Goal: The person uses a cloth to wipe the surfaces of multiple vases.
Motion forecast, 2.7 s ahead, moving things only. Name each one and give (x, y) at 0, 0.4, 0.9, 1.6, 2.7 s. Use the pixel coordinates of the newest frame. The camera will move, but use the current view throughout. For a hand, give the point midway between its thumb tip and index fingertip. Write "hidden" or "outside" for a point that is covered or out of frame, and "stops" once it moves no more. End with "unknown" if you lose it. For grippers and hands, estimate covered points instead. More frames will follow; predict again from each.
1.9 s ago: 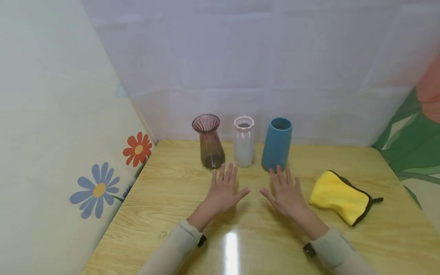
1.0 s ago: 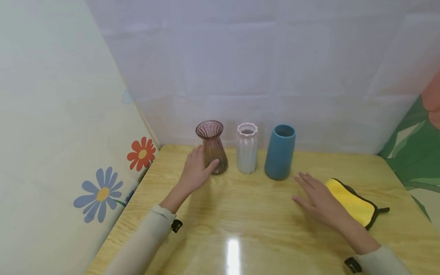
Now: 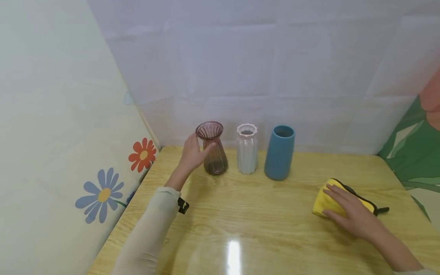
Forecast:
right hand: (315, 202) (321, 206) (325, 209) (322, 212) (321, 207)

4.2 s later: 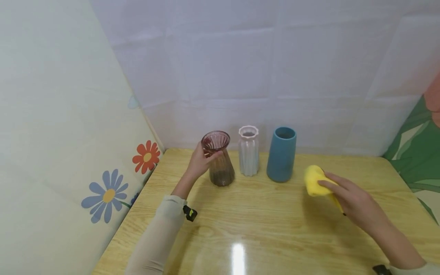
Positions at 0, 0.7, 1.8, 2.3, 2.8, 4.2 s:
purple ribbed glass vase: (219, 160) (223, 164) (229, 170) (233, 172) (236, 175) (235, 176)
yellow cloth with black trim: (319, 184) (305, 177) (282, 170) (267, 170) (255, 172) (250, 184)
left hand: (209, 144) (212, 148) (218, 154) (223, 157) (227, 160) (227, 160)
right hand: (318, 189) (307, 183) (283, 175) (267, 176) (252, 175) (238, 194)

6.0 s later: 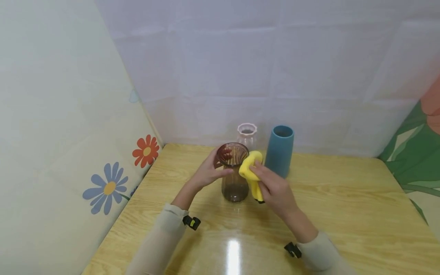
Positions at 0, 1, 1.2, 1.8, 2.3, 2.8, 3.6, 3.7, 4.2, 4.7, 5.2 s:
yellow cloth with black trim: (252, 172) (247, 174) (247, 175) (248, 181) (249, 186) (250, 189) (256, 170) (254, 170) (247, 172) (245, 176) (246, 181)
right hand: (247, 174) (236, 180) (236, 182) (237, 188) (237, 193) (239, 196) (253, 170) (251, 170) (239, 177) (234, 183) (234, 190)

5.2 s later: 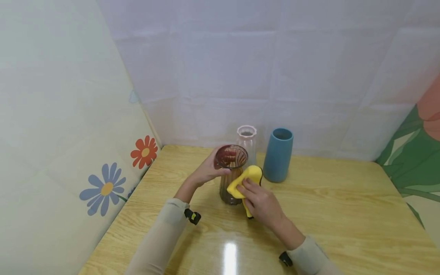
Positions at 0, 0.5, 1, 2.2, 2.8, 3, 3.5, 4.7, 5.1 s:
yellow cloth with black trim: (245, 183) (247, 190) (249, 193) (253, 171) (246, 174) (245, 176) (245, 181) (248, 191) (257, 175)
right hand: (233, 192) (235, 199) (241, 195) (250, 172) (238, 180) (236, 182) (234, 188) (239, 195) (255, 175)

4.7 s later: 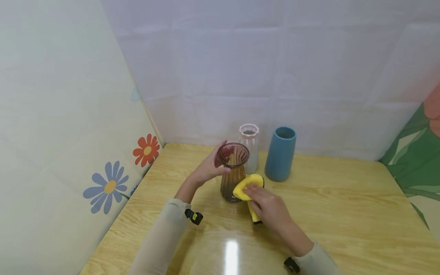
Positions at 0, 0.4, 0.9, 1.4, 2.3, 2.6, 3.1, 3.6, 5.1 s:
yellow cloth with black trim: (250, 190) (260, 174) (250, 169) (246, 173) (246, 183) (247, 187) (247, 189) (258, 181) (245, 179)
right hand: (241, 194) (257, 174) (243, 173) (235, 179) (231, 190) (232, 193) (233, 196) (254, 176) (231, 187)

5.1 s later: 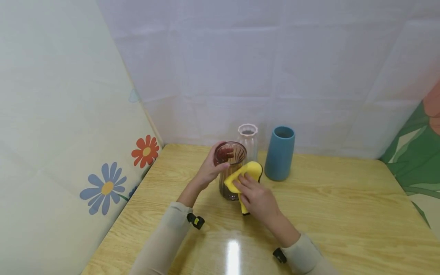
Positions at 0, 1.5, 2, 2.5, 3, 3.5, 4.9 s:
yellow cloth with black trim: (243, 180) (253, 198) (250, 174) (240, 177) (239, 180) (240, 184) (238, 176)
right hand: (230, 187) (250, 181) (249, 162) (231, 174) (227, 185) (231, 188) (230, 177)

